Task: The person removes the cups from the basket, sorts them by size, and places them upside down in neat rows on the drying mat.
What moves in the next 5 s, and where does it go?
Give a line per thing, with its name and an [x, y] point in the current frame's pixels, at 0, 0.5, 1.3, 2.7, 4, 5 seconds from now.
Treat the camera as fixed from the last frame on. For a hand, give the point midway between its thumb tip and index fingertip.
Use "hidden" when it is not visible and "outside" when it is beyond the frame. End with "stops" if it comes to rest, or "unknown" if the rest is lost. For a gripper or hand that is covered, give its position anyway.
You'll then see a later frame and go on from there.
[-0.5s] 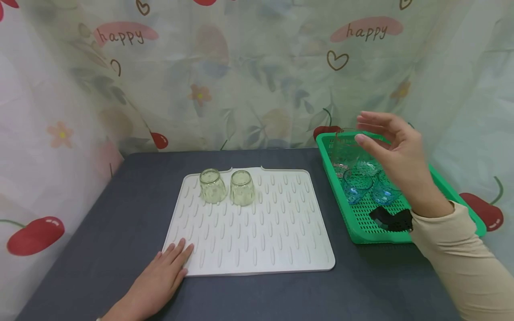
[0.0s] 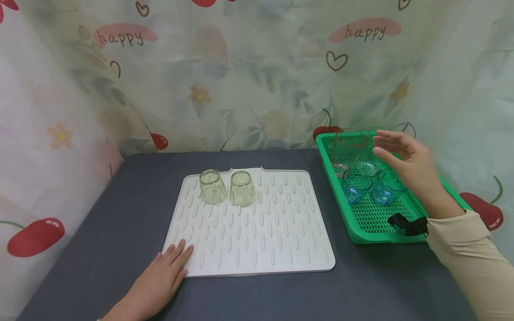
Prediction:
blue glass cup: [357, 186] [357, 186] [355, 186] [357, 181] [321, 178] [274, 230]
left hand: [194, 255] [194, 256] [194, 255] [193, 256] [210, 206] [263, 229]
right hand: [369, 143] [353, 158] [346, 172] [352, 171] [318, 172] [270, 225]

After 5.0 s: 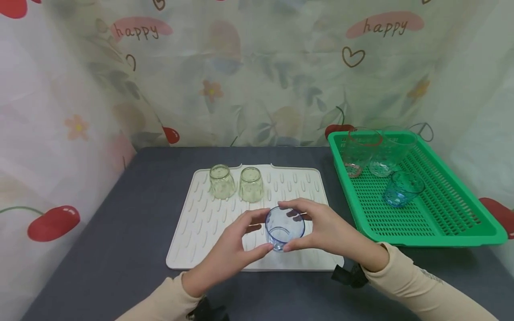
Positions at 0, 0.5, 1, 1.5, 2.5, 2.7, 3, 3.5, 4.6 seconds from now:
blue glass cup: [284, 228] [281, 231] [275, 227] [271, 226] [270, 224] [274, 223] [275, 223] [278, 223] [285, 210]
left hand: [272, 226] [275, 229] [270, 226] [265, 224] [256, 223] [255, 223] [256, 225] [244, 219] [207, 233]
right hand: [279, 223] [276, 228] [273, 224] [274, 220] [281, 226] [287, 221] [290, 216] [287, 212] [286, 200]

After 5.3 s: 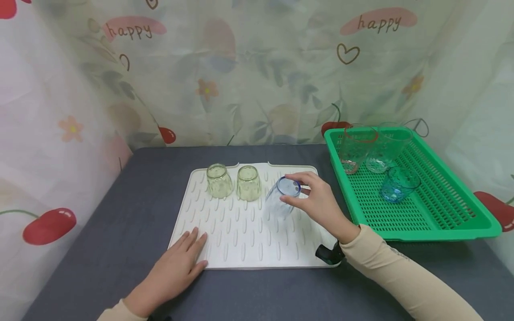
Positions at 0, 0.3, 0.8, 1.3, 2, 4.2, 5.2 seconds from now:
blue glass cup: [283, 197] [283, 194] [284, 185] [281, 183] stops
right hand: [282, 187] [282, 182] [282, 175] [280, 171] [277, 172] [278, 162] [333, 143]

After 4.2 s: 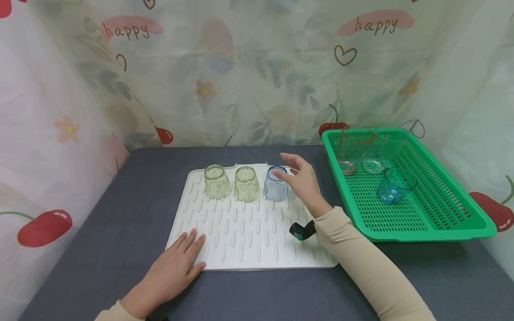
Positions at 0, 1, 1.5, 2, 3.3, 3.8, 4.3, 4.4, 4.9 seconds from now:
blue glass cup: [396, 185] [396, 185] [396, 185] [396, 185] [395, 186] [394, 185] [391, 184] [389, 181] [377, 169]
right hand: [276, 163] [331, 144] [374, 130] [394, 142] [385, 174] [386, 176] [380, 174] [379, 172] [370, 160]

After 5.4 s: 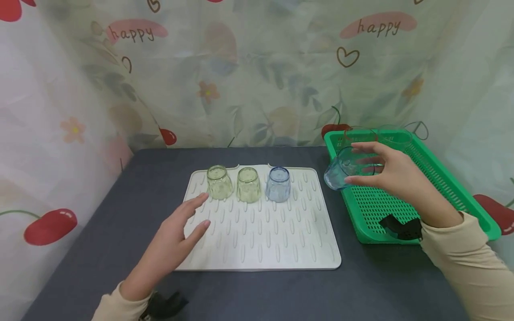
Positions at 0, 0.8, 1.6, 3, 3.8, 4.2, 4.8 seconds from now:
blue glass cup: [347, 169] [292, 213] [279, 223] [269, 220] [268, 220] [273, 219] [282, 209]
left hand: [212, 207] [263, 211] [271, 223] [259, 220] [256, 218] [252, 217] [220, 214]
right hand: [345, 164] [285, 208] [272, 221] [271, 225] [280, 224] [284, 216] [291, 200]

